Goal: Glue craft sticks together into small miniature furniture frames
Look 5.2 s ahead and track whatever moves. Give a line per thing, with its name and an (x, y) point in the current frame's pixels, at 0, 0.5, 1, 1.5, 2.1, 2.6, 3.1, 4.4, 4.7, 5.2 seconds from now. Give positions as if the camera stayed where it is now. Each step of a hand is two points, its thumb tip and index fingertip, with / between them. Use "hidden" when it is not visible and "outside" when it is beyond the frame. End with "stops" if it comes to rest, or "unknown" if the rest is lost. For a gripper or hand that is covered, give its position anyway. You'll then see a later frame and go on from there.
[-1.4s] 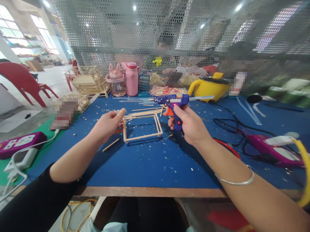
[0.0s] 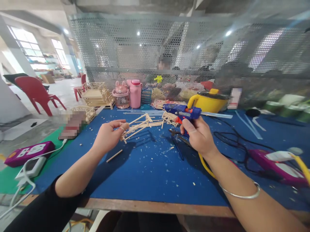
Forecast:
blue hot glue gun: (183, 112) (191, 104) (177, 108) (182, 111) stops
rectangular craft stick frame: (137, 127) (150, 134) (155, 144) (152, 144) (152, 144) (152, 143) (151, 144) stops
left hand: (129, 124)/(130, 127) (141, 135)/(143, 140) (147, 148)/(149, 151) (136, 120)/(135, 120) (132, 123)/(130, 132) (140, 131)/(140, 123) (137, 133)/(139, 128) (138, 132)/(139, 128) (139, 133)/(139, 128) (157, 146)/(152, 130)
right hand: (184, 118)/(180, 118) (189, 108)/(190, 104) (178, 111)/(179, 103) (172, 119)/(171, 124) (174, 123)/(181, 133) (167, 132)/(165, 126) (168, 131)/(165, 127) (166, 133)/(169, 136) (162, 137)/(166, 136) (152, 139)/(155, 128)

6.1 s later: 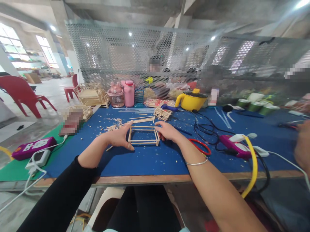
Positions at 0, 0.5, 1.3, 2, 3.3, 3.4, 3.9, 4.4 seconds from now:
rectangular craft stick frame: (144, 136) (141, 118) (141, 115) (143, 116) (139, 108) (136, 104) (140, 113) (144, 131)
left hand: (133, 148)/(133, 120) (128, 115)/(125, 112) (129, 115)/(131, 114) (128, 112)/(142, 122) (126, 110)/(129, 122) (123, 108)/(127, 120) (133, 118)/(132, 128) (134, 124)/(130, 116)
right hand: (154, 127)/(154, 126) (157, 122)/(156, 129) (151, 137)/(144, 128) (143, 123)/(142, 116) (154, 119)/(160, 132) (181, 103)/(179, 116) (155, 121)/(157, 128) (167, 121)/(167, 124)

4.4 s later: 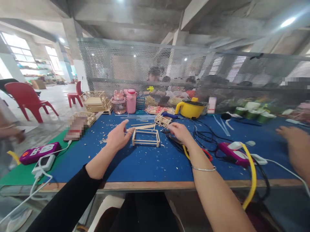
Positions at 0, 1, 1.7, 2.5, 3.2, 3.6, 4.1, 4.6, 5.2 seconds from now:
left hand: (136, 131)/(132, 123) (144, 143)/(141, 132) (136, 180)/(140, 167) (110, 151)/(114, 154) (138, 128)/(136, 125) (135, 126)/(135, 124) (139, 131)/(136, 125) (138, 130)/(134, 122) (145, 146)/(152, 134)

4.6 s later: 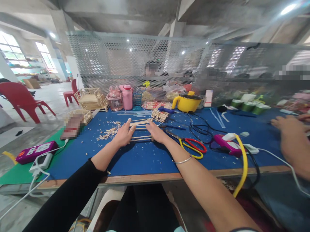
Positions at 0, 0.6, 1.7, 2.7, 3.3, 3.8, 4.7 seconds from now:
rectangular craft stick frame: (141, 133) (143, 133) (140, 131) (142, 109) (139, 109) (141, 108) (145, 114)
left hand: (134, 125)/(130, 118) (142, 141)/(148, 129) (131, 134)/(131, 132) (146, 128)/(147, 125) (145, 130)/(145, 125) (144, 131)/(145, 125) (145, 133)/(145, 133)
right hand: (146, 125)/(148, 119) (151, 129)/(150, 121) (150, 133)/(150, 135) (145, 125)/(146, 126) (144, 126)/(146, 128) (145, 125)/(146, 127) (143, 130)/(141, 129)

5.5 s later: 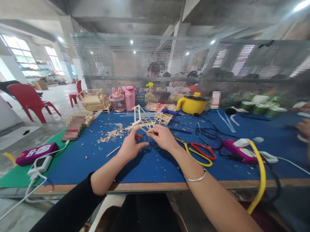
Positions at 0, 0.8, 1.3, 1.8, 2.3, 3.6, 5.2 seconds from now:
rectangular craft stick frame: (144, 121) (143, 137) (144, 139) (143, 139) (141, 138) (138, 138) (143, 137)
left hand: (145, 143)/(140, 130) (144, 124)/(142, 127) (148, 145)/(155, 129) (149, 143)/(157, 128) (118, 119)/(117, 114) (131, 137)/(134, 126) (125, 121)/(125, 123)
right hand: (148, 134)/(147, 136) (167, 127)/(161, 121) (158, 141)/(154, 141) (157, 141)/(154, 142) (157, 140)/(153, 137) (138, 146)/(132, 138) unknown

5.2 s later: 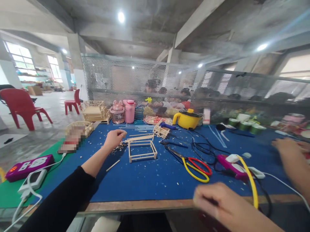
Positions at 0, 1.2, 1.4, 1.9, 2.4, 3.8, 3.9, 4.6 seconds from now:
left hand: (126, 134)/(126, 136) (139, 148)/(139, 139) (138, 147)/(138, 139) (131, 139)/(131, 133) (133, 145)/(132, 135) (125, 149)/(129, 139) (126, 150)/(130, 140) (132, 156)/(133, 143)

